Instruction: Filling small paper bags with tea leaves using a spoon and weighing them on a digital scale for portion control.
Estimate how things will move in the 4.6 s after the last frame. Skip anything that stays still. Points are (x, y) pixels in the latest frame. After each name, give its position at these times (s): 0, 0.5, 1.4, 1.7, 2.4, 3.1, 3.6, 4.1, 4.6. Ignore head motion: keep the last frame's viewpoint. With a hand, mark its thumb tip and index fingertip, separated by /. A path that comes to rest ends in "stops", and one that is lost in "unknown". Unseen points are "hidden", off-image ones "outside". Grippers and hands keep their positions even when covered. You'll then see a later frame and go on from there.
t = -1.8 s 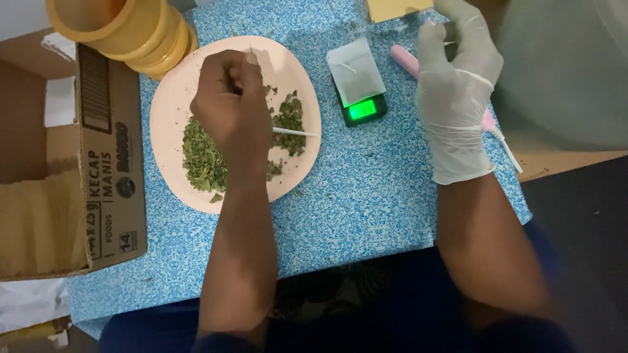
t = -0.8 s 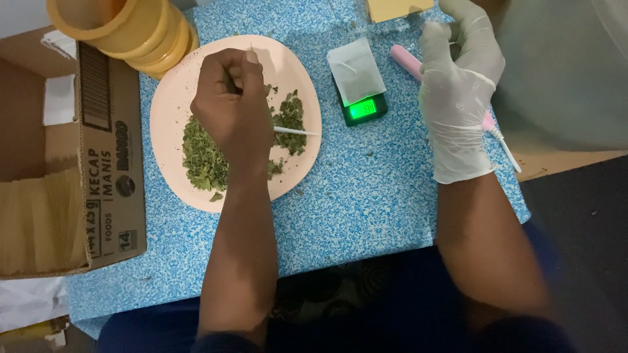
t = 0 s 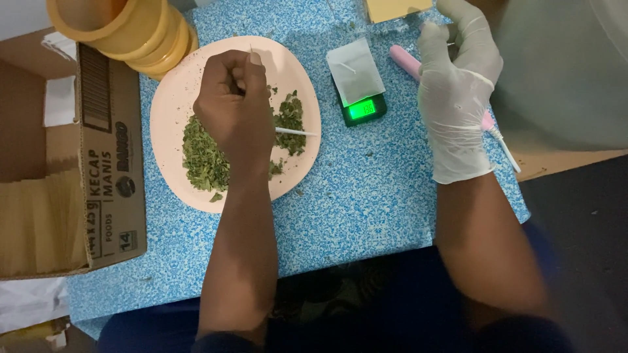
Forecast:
white paper tea bag: (355, 72) (355, 72) (355, 72) (353, 70) (328, 46) (307, 38) (311, 40) stops
left hand: (250, 58)/(257, 70) (254, 57)/(259, 71) (338, 96)/(334, 83) (340, 94)/(339, 86) (314, 73)/(308, 69) (298, 67)/(290, 61) (302, 68)/(292, 62) stops
right hand: (430, 30)/outside (431, 30)/outside (383, 71)/(388, 52) (380, 76)/(381, 54) (382, 65)/(375, 31) (379, 79)/(361, 48) (379, 77)/(361, 48) (391, 82)/(386, 29) (384, 98)/(381, 42)

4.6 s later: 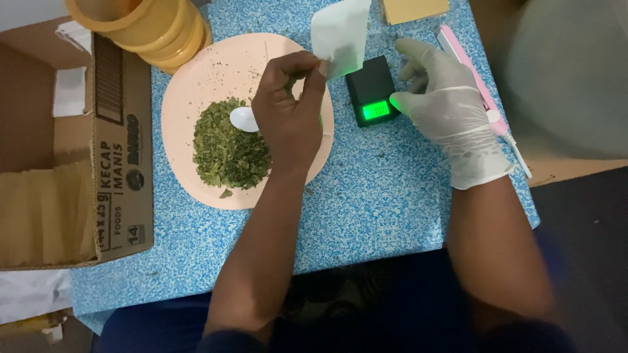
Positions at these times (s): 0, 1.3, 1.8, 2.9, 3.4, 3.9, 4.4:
white paper tea bag: (341, 38) (364, 59) (367, 65) (367, 64) (359, 53) (347, 38) (347, 39)
left hand: (323, 67)/(313, 59) (349, 81)/(343, 78) (356, 87)/(356, 74) (360, 82)/(362, 74) (346, 75)/(350, 66) (327, 68)/(329, 56) (327, 70)/(329, 58)
right hand: (399, 99)/(398, 43) (388, 76)/(385, 29) (391, 74)/(393, 37) (391, 72)/(394, 39) (408, 56)/(405, 28) (393, 78)/(385, 34) (392, 79)/(386, 34)

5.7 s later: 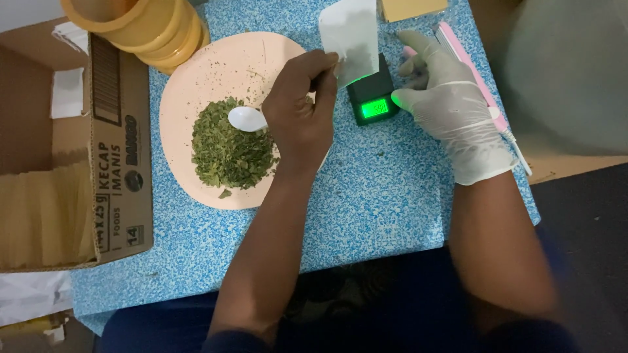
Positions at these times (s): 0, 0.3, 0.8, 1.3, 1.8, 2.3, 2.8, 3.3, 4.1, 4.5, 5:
white paper tea bag: (350, 40) (352, 41) (357, 42) (368, 59) (365, 63) (367, 69) stops
left hand: (330, 71)/(333, 59) (332, 72)/(334, 60) (335, 76)/(338, 62) (352, 82)/(355, 70) (356, 84)/(357, 74) (353, 83)/(354, 73) (308, 64)/(308, 56) (308, 64)/(310, 56) (311, 65)/(314, 60) (313, 67)/(315, 59) (353, 90)/(348, 76)
right hand: (403, 97)/(397, 37) (397, 98)/(398, 36) (396, 86)/(394, 39) (389, 74)/(396, 26) (389, 75)/(393, 28) (397, 69)/(397, 35) (446, 29)/(442, 3) (446, 28)/(444, 2) (446, 29)/(443, 5) (446, 29)/(443, 4) (407, 60)/(406, 46)

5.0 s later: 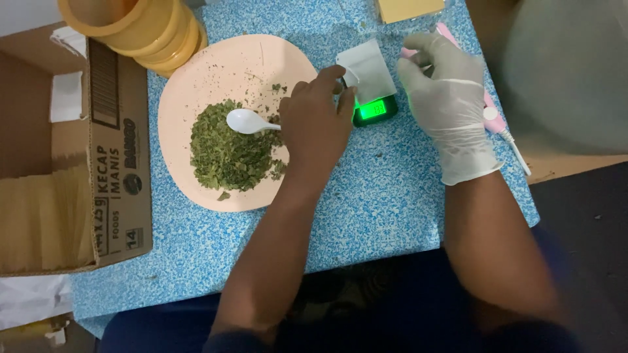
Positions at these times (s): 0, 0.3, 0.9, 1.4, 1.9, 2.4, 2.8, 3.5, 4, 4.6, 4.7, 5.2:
white paper tea bag: (367, 72) (366, 70) (362, 63) (279, 64) (143, 111) (165, 121) (168, 126) (182, 137) (181, 120) (184, 117) (185, 117) (190, 116)
white plastic spoon: (256, 123) (256, 123) (256, 123) (256, 123) (223, 132) (233, 132) (178, 73) (174, 121) (170, 109) (180, 105) (185, 109) (193, 109)
left hand: (351, 91)/(346, 77) (353, 90)/(348, 77) (351, 88)/(355, 86) (281, 79)/(256, 48) (162, 99)/(168, 111) (171, 107)/(182, 110) (185, 116)/(194, 113) (193, 119)/(209, 112) (211, 131)/(188, 96) (210, 131)/(197, 100) (209, 132)/(198, 101) (214, 131)/(199, 99)
right hand: (405, 60)/(403, 46) (398, 71)/(399, 49) (393, 74)/(391, 51) (314, 95)/(323, 38) (267, 131)/(269, 120) (281, 123)/(285, 116) (286, 53)/(277, 50) (253, 87)/(245, 90) (253, 83)/(248, 78) (262, 78)/(260, 73) (259, 83)/(256, 79) (265, 88)/(261, 83)

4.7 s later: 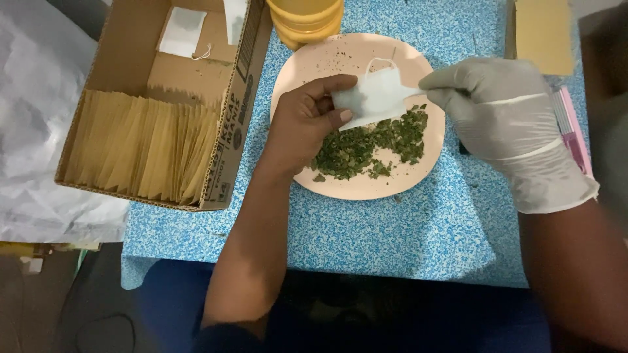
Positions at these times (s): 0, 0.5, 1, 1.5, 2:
white paper tea bag: (370, 97) (369, 97) (367, 97) (364, 99) (352, 85)
white plastic spoon: (407, 92) (408, 94) (407, 94) (412, 91) (433, 71)
left hand: (351, 115)/(353, 83) (352, 115)/(351, 81) (350, 113)/(349, 79) (346, 114)/(347, 79) (333, 103)/(330, 68)
right hand: (431, 87)/(422, 82) (430, 93)/(423, 87) (433, 92)/(424, 86) (441, 93)/(433, 86) (469, 79)/(460, 69)

